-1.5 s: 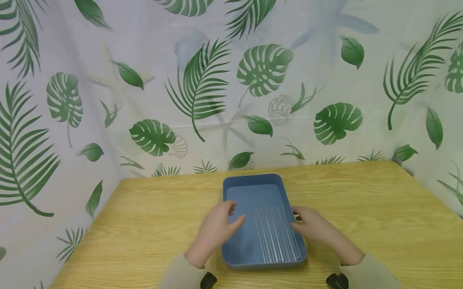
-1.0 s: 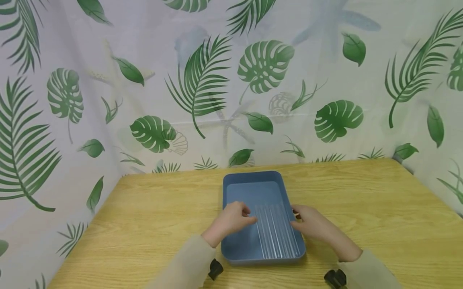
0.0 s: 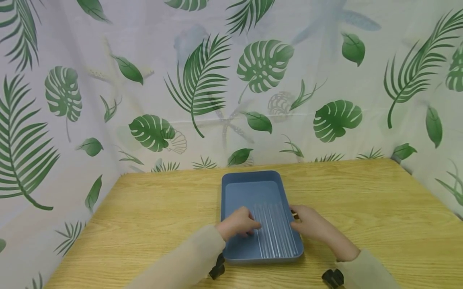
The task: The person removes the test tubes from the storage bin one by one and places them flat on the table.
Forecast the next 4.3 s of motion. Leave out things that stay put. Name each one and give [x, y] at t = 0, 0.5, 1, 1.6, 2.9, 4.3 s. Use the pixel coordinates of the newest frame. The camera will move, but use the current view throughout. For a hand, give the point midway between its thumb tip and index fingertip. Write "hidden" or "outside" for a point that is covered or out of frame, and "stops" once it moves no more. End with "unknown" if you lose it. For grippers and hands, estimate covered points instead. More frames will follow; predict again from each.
clear glass test tube: [260, 230] [260, 230] [260, 231] [260, 229] [251, 206] [210, 204]
left hand: [263, 221] [261, 218] [263, 218] [264, 219] [258, 195] [219, 193]

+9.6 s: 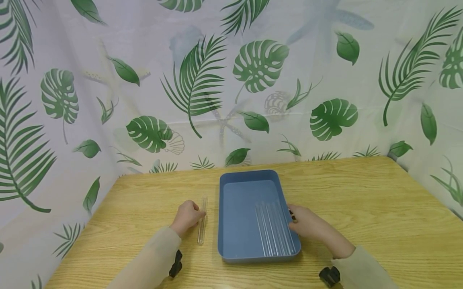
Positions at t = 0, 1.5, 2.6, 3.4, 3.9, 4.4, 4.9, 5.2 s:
left hand: [211, 208] [215, 201] [242, 202] [261, 207] [265, 218] [268, 222] stops

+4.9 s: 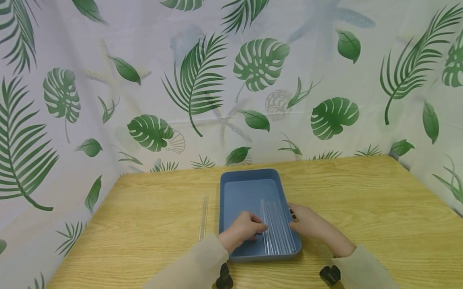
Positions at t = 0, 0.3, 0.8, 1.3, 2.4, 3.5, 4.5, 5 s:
clear glass test tube: [265, 227] [266, 227] [264, 226] [260, 217] [237, 207] [196, 209] [190, 208] [192, 217]
left hand: [270, 219] [271, 221] [270, 220] [266, 210] [246, 200] [206, 202] [202, 201] [203, 208]

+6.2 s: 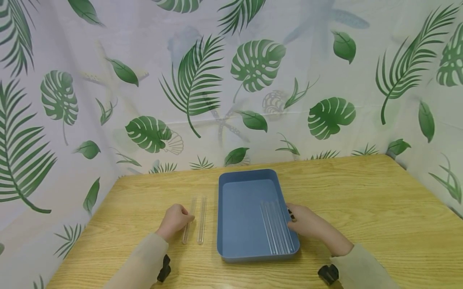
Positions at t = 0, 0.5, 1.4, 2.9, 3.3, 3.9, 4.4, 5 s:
left hand: [202, 212] [200, 213] [199, 213] [224, 202] [240, 200] [258, 208] [266, 215] [271, 215]

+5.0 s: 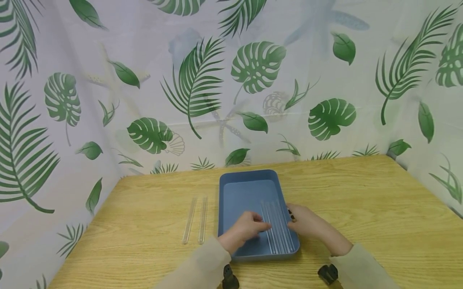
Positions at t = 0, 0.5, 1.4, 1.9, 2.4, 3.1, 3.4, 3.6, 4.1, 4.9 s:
clear glass test tube: [268, 227] [270, 227] [269, 224] [265, 212] [263, 209] [245, 211] [229, 211] [221, 210] [201, 213] [182, 212]
left hand: [271, 216] [274, 217] [275, 216] [271, 204] [269, 203] [252, 205] [238, 203] [230, 204] [212, 207] [194, 205]

